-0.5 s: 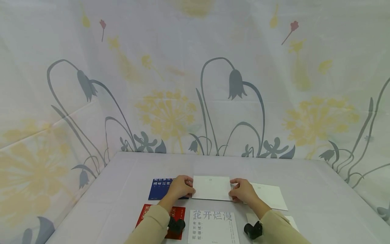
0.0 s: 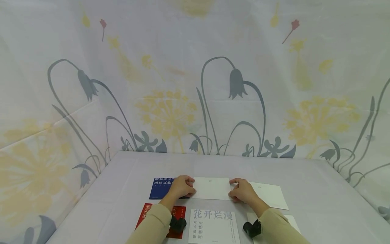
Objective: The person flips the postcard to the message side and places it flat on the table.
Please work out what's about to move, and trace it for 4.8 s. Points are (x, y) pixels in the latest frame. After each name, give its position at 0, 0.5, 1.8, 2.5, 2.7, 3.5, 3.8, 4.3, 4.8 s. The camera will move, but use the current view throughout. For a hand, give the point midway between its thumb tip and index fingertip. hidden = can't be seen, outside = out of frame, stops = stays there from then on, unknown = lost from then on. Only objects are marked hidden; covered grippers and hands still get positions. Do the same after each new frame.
white postcard with gray characters: (213, 226) (213, 226) (213, 226) (213, 226) (213, 226) (214, 226) (214, 225) (215, 219) (215, 214)
left hand: (197, 187) (196, 183) (198, 207) (197, 228) (197, 229) (198, 228) (198, 221) (195, 208) (195, 206)
right hand: (231, 188) (232, 184) (225, 210) (225, 229) (226, 232) (229, 233) (230, 222) (234, 208) (237, 212)

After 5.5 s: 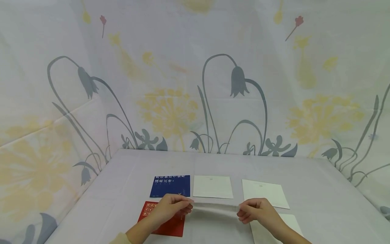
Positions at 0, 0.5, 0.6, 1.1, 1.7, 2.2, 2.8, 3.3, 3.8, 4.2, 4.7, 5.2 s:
white postcard with gray characters: (216, 206) (214, 209) (214, 210) (215, 214) (214, 220) (214, 222) stops
left hand: (194, 202) (194, 202) (194, 201) (195, 207) (195, 216) (195, 217) (195, 216) (193, 208) (185, 198) (177, 193) (169, 189) (163, 186)
right hand: (240, 207) (237, 208) (237, 206) (237, 208) (237, 216) (236, 219) (235, 218) (232, 210) (221, 202) (212, 195) (202, 189) (193, 184)

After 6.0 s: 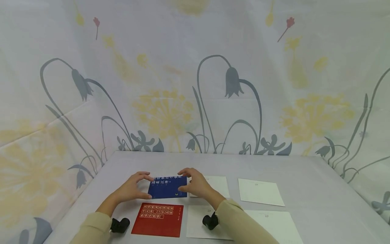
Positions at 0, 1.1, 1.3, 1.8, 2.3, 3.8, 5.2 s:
blue postcard with white back: (168, 187) (168, 187) (167, 187) (167, 185) (165, 181) (161, 178) (163, 186)
left hand: (155, 188) (155, 191) (155, 191) (154, 184) (150, 175) (146, 174) (148, 185)
right hand: (180, 181) (180, 190) (181, 190) (182, 184) (184, 177) (182, 176) (184, 182)

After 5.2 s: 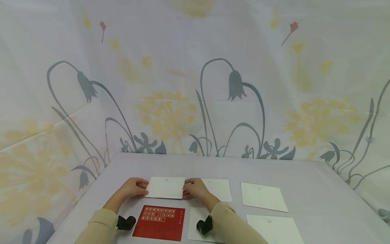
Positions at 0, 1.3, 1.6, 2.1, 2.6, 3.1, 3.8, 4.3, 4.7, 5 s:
red postcard with white back: (159, 222) (159, 222) (159, 222) (159, 222) (159, 222) (158, 222) (157, 218) (156, 209) (155, 207) (154, 203)
left hand: (150, 187) (147, 195) (146, 210) (144, 226) (145, 226) (147, 223) (145, 210) (139, 201) (137, 204) (136, 203)
right hand: (185, 184) (180, 190) (176, 201) (171, 225) (173, 231) (174, 230) (177, 215) (178, 200) stops

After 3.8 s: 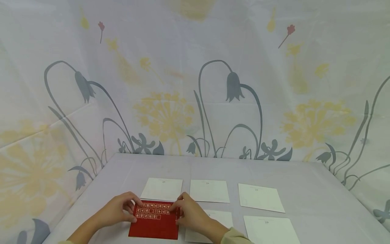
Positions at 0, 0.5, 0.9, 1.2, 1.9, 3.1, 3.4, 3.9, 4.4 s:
red postcard with white back: (155, 219) (154, 210) (153, 208) (151, 204) (151, 206) (151, 219) stops
left hand: (143, 211) (136, 202) (135, 204) (133, 204) (134, 202) (136, 214) (136, 214) (136, 212) (151, 200)
right hand: (174, 216) (176, 201) (175, 204) (175, 203) (174, 201) (176, 214) (176, 215) (177, 211) (185, 203)

